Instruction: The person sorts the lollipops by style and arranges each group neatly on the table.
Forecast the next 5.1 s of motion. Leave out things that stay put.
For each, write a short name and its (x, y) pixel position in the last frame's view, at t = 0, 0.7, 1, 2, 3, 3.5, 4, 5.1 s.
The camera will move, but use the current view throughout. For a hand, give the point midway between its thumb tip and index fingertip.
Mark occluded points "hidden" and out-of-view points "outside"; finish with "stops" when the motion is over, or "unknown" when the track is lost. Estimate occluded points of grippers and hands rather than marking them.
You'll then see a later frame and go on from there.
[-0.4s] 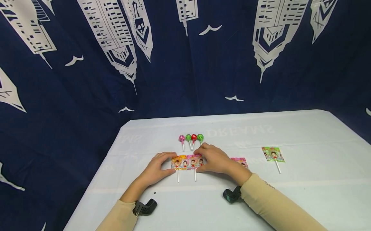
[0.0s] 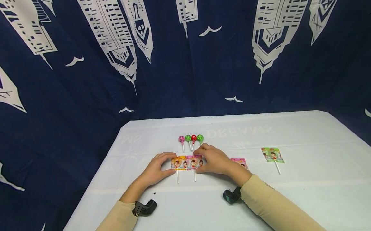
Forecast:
pink flat-packet lollipop: (239, 164) (239, 164) (239, 164) (239, 164) (240, 166) (240, 166) (238, 165) (221, 161)
right hand: (199, 163) (205, 160) (215, 156) (242, 164) (243, 167) (242, 167) (241, 166) (224, 163)

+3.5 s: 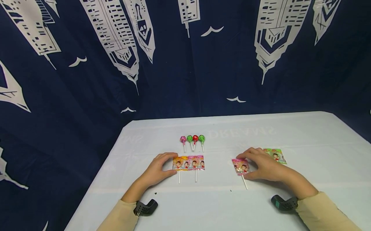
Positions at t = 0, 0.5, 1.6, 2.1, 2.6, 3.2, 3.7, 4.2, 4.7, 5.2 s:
pink flat-packet lollipop: (241, 167) (240, 166) (222, 162) (210, 163) stops
right hand: (244, 168) (243, 167) (226, 163) (215, 164) (213, 164) (213, 164) (213, 164) (217, 161) (241, 151) (264, 150)

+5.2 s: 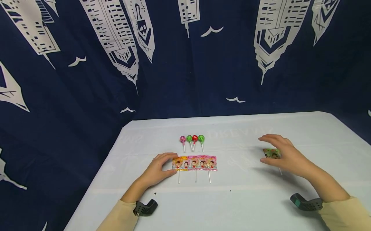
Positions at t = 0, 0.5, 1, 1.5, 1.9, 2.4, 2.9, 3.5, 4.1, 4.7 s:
green flat-packet lollipop: (274, 155) (274, 155) (274, 156) (274, 158) (274, 157) (270, 156) (259, 154) (242, 154) (228, 160) hidden
right hand: (263, 150) (273, 153) (274, 156) (273, 158) (273, 157) (270, 156) (259, 154) (241, 156) (229, 161) unknown

